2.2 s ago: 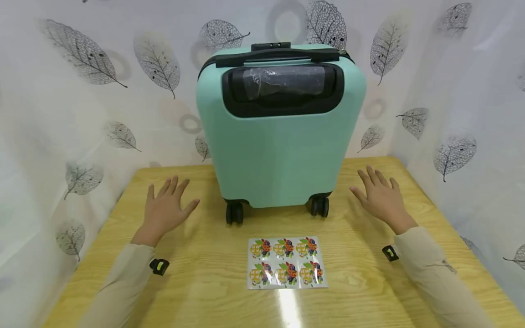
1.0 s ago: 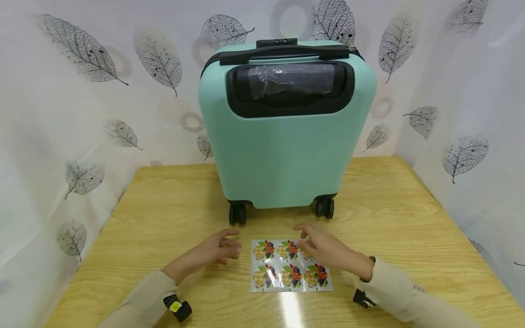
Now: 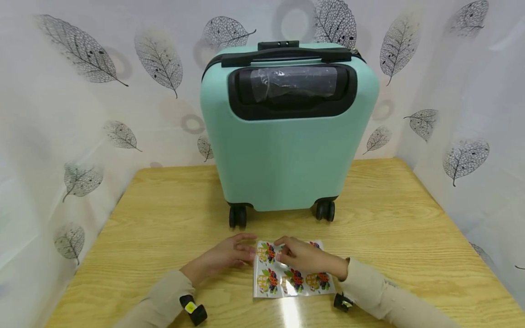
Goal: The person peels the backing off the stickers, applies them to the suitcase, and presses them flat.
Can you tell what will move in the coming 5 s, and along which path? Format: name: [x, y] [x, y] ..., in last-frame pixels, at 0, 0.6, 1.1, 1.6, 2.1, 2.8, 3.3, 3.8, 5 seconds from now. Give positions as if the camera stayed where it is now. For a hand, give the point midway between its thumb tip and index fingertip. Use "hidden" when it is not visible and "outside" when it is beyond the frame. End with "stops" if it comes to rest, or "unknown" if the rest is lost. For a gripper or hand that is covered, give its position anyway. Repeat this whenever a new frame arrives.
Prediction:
colorful floral sticker: [267, 253] [270, 253] [273, 253] [275, 253] [276, 253] [278, 251] [284, 249] [288, 245] [296, 240]
left hand: [254, 247] [261, 246] [266, 248] [269, 247] [269, 247] [267, 247] [264, 245] [260, 243] [255, 241]
right hand: [274, 252] [273, 252] [269, 255] [269, 256] [269, 256] [277, 253] [288, 248] [299, 246] [306, 237]

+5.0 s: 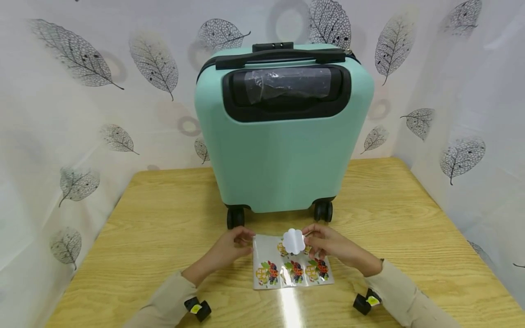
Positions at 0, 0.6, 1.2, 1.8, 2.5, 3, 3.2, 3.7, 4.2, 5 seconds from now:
colorful floral sticker: [294, 241] [294, 235] [289, 232] [286, 229] [287, 229] [286, 229] [286, 227] [285, 226] stops
left hand: [253, 243] [263, 237] [282, 239] [285, 243] [280, 240] [276, 233] [276, 231] [274, 231] [271, 228] [271, 227]
right hand: [303, 238] [302, 231] [298, 225] stops

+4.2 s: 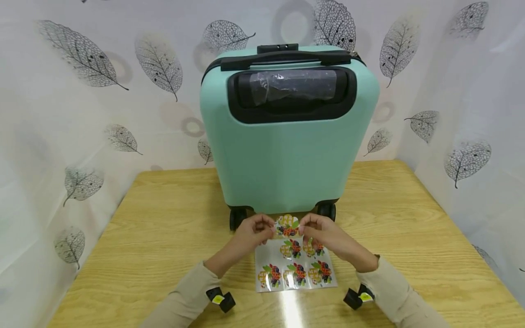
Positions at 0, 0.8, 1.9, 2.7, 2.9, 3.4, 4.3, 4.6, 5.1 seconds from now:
colorful floral sticker: [287, 226] [286, 225] [281, 186] [288, 159] [287, 156] [288, 148] [288, 141] stops
left hand: [275, 230] [274, 228] [267, 191] [273, 166] [273, 161] [271, 153] [270, 146] stops
right hand: [300, 231] [299, 230] [294, 188] [301, 163] [300, 159] [300, 152] [300, 144] stops

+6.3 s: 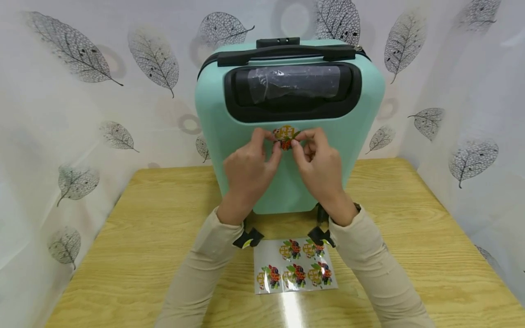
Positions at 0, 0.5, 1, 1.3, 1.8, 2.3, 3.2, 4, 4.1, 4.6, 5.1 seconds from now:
left hand: [273, 139] [276, 136] [273, 146] [275, 153] [276, 164] [266, 184] [262, 225] [271, 242] [270, 243] [268, 249] [274, 251]
right hand: [296, 139] [294, 134] [295, 145] [289, 151] [288, 162] [297, 178] [305, 218] [297, 239] [296, 242] [291, 248] [289, 250]

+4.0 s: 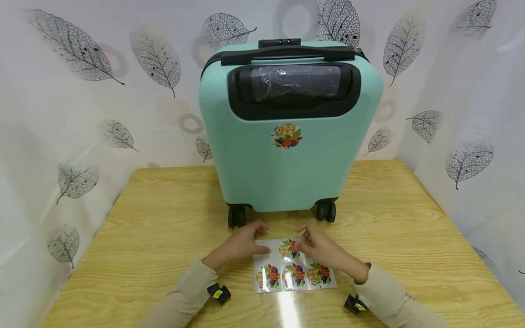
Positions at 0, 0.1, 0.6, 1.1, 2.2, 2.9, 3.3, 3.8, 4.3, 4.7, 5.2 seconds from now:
colorful floral sticker: [289, 249] [289, 249] [288, 250] [287, 250] [291, 248] [292, 248] [291, 248] [290, 249] [292, 252] [294, 253] [303, 253]
left hand: [270, 241] [270, 243] [268, 248] [273, 250] [281, 247] [283, 249] [283, 251] [282, 250] [280, 251] stops
right hand: [297, 239] [295, 241] [290, 248] [289, 249] [288, 254] [287, 255] [285, 255] [287, 254] [291, 256] [298, 255] [310, 257]

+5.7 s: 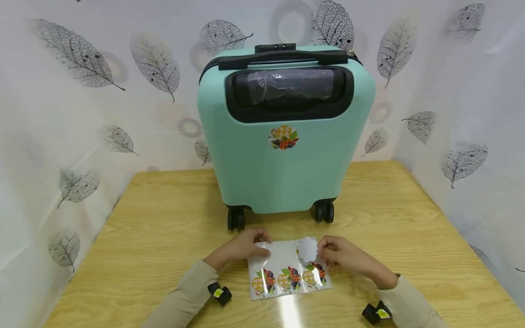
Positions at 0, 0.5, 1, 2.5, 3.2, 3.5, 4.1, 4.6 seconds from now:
colorful floral sticker: [308, 250] [306, 244] [304, 240] [298, 230] [295, 230] [295, 230] [297, 219] [292, 205]
left hand: [270, 249] [273, 245] [291, 245] [288, 235] [284, 229] [284, 228] [283, 219] [277, 209]
right hand: [318, 253] [315, 240] [311, 236] [306, 230] [304, 234] [303, 235] [307, 224] [304, 212]

